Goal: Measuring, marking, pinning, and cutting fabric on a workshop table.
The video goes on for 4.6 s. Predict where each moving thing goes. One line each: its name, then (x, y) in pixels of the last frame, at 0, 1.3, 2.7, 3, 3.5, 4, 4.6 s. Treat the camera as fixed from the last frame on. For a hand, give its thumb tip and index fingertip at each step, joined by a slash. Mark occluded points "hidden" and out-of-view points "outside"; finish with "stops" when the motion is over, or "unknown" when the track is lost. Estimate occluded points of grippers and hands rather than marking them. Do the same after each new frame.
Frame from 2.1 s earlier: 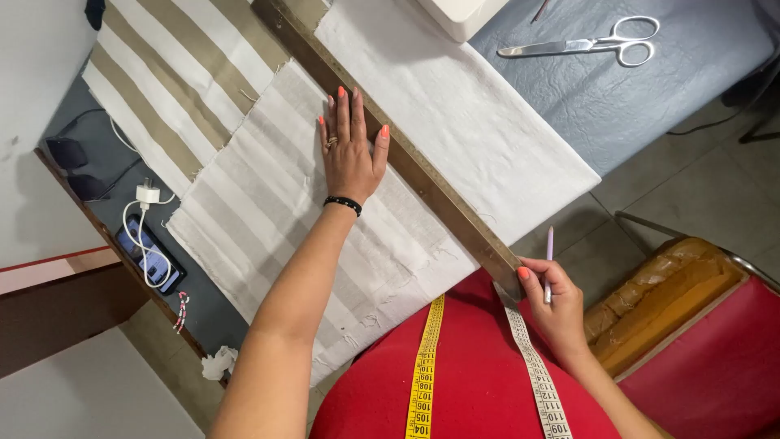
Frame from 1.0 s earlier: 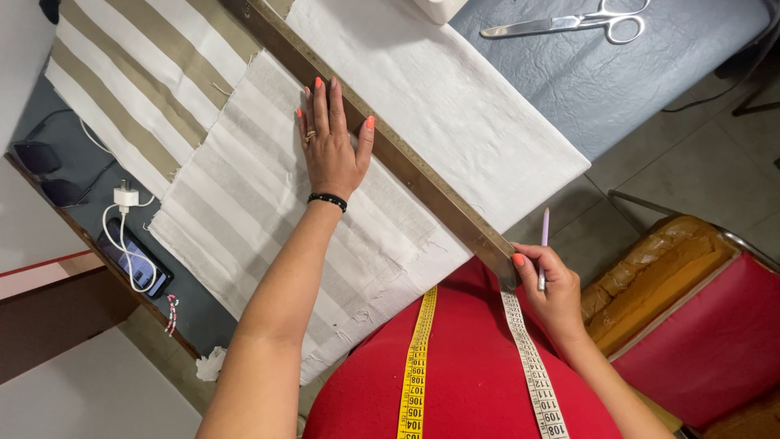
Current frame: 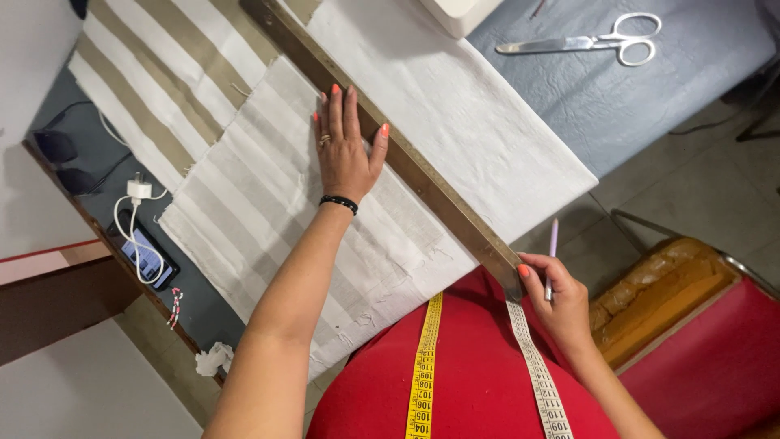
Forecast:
long wooden ruler: (383, 141) (388, 150) (389, 147) (386, 149) (379, 145) (365, 132) (360, 127)
lilac pencil: (551, 257) (515, 210) (466, 189) (434, 149) (422, 129) (400, 98) (368, 52)
left hand: (387, 129)/(352, 90) (384, 127)/(345, 92) (383, 124)/(342, 89) (381, 124)/(341, 89) (378, 122)/(337, 87) stops
right hand: (523, 272)/(523, 258) (526, 211)/(507, 206) (435, 182)/(454, 180) (398, 142)/(419, 141) (385, 115)/(411, 119) (354, 82)/(380, 91) (316, 37)/(339, 53)

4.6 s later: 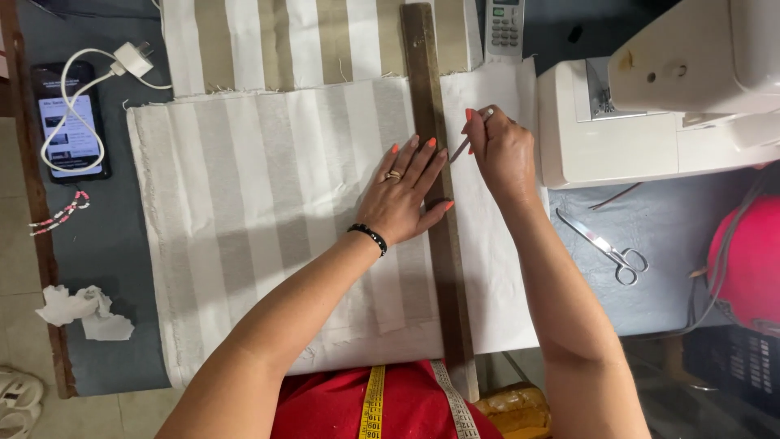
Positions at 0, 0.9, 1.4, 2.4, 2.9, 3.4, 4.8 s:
long wooden ruler: (440, 198) (434, 191) (433, 196) (434, 250) (358, 48) hidden hidden
lilac pencil: (469, 137) (469, 51) (467, 49) (663, 214) stops
silver scissors: (603, 246) (603, 246) (603, 246) (611, 252) (605, 252) (604, 267) (501, 347)
left hand: (449, 204)/(445, 151) (448, 202)/(443, 151) (449, 202)/(443, 151) (429, 255)/(438, 245) (338, 48)/(362, 54) unknown
right hand: (470, 113)/(471, 134) (476, 19)/(469, 45) (471, 17)/(468, 45) (640, 293)/(630, 264) (630, 288)/(632, 262) (637, 300)/(633, 279) (476, 389)/(483, 373)

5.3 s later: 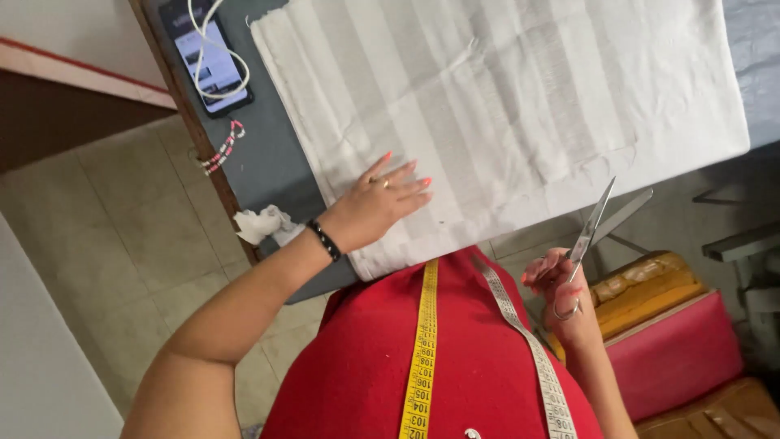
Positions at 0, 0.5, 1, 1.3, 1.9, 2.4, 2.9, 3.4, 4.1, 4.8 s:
silver scissors: (583, 244) (520, 313) (450, 345) (352, 326) (302, 321) (301, 284) (297, 263) (308, 254) (294, 268) (295, 261)
left hand: (406, 204)/(430, 192) (344, 257)/(362, 246) (333, 258)/(347, 253) (323, 253)/(333, 251) (339, 226)/(346, 230) (331, 225)/(348, 230) (344, 227)/(338, 228) (338, 230)/(335, 229) (336, 230)/(344, 228) (342, 226)/(347, 226)
right hand: (583, 289)/(547, 263) (491, 335)/(489, 316) (418, 361)/(425, 359) (322, 340)/(327, 341) (274, 330)/(274, 338) (271, 285)/(271, 294) (267, 258)/(263, 270) (281, 248)/(277, 262) (263, 270)/(260, 279) (261, 258)/(259, 271)

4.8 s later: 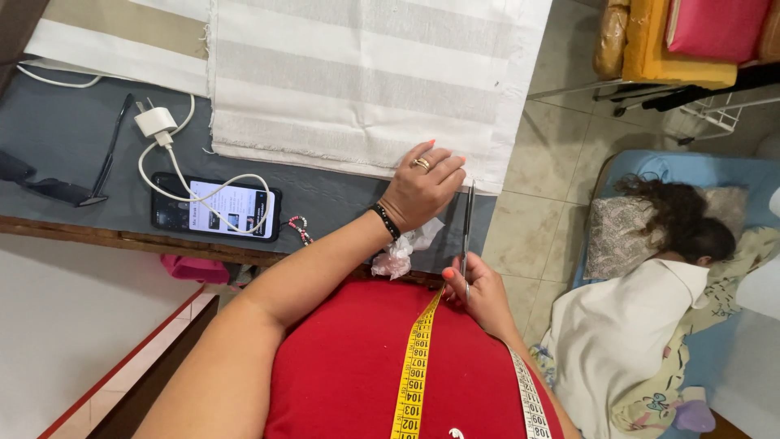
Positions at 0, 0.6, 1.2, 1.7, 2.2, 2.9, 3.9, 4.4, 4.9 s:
silver scissors: (467, 238) (463, 218) (368, 198) (362, 211) stops
crumpled white tissue: (405, 250) (405, 250) (405, 250) (416, 250) (214, 202) outside outside stops
sequined pincushion: hidden hidden hidden hidden hidden outside outside hidden (66, 9)
left hand: (459, 177)/(463, 171) (465, 176)/(458, 177) (407, 247)/(427, 223) (399, 274)/(401, 276) (196, 245)/(182, 210) outside outside unknown
right hand: (443, 267)/(450, 278) (441, 245)/(447, 257) (445, 243)/(453, 225) (425, 219)/(408, 199) (423, 206)/(418, 188) (400, 177)/(395, 161) (345, 37)/outside (370, 83)/(372, 16) (305, 84)/(288, 60)

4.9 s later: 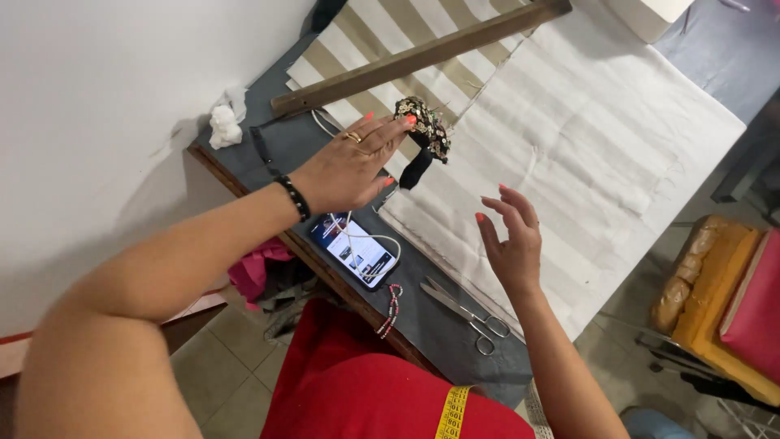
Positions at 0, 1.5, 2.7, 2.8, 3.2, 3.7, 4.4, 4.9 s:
sequined pincushion: (422, 127) (382, 121) stops
left hand: (392, 178)/(410, 128) (393, 145)/(388, 130) (425, 208)/(415, 200) (424, 207)/(416, 198) (424, 207)/(417, 196) (420, 210)/(421, 200) (401, 202)/(395, 180) (382, 199)/(386, 178)
right hand: (482, 211)/(485, 195) (471, 191)/(471, 193) (441, 201)/(442, 203) (439, 201)/(442, 203) (431, 203)/(434, 203) (436, 211)/(435, 206) (419, 158)/(424, 155) (388, 112)/(391, 107)

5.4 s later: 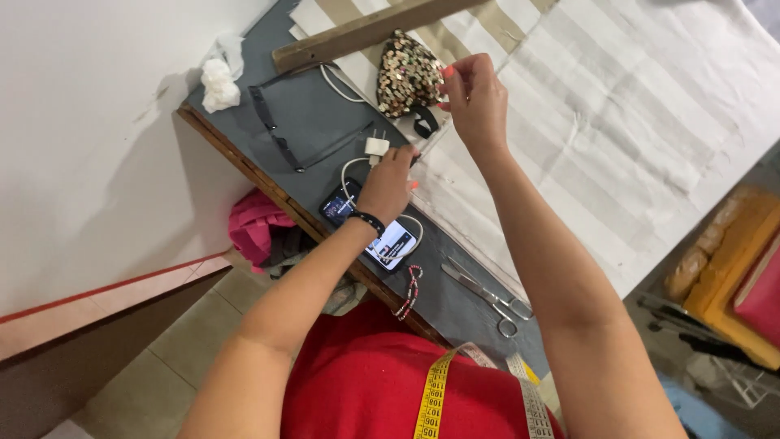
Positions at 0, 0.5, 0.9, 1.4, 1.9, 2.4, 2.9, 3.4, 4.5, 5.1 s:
left hand: (408, 181)/(416, 155) (562, 272)/(582, 244) (563, 294)/(590, 258) (570, 296)/(591, 257) (562, 294)/(588, 256) (568, 298)/(587, 256) (559, 285)/(560, 263) (563, 282)/(548, 279) (558, 284)/(551, 281) (560, 282)/(550, 272)
right hand: (457, 72)/(459, 77) (595, 274)/(596, 265) (594, 308)/(595, 304) (588, 299)/(587, 293) (579, 294)/(577, 289) (577, 286)/(573, 288) (571, 284)/(575, 286) (572, 287)/(574, 285) (564, 281)/(568, 283) (563, 286)/(569, 285)

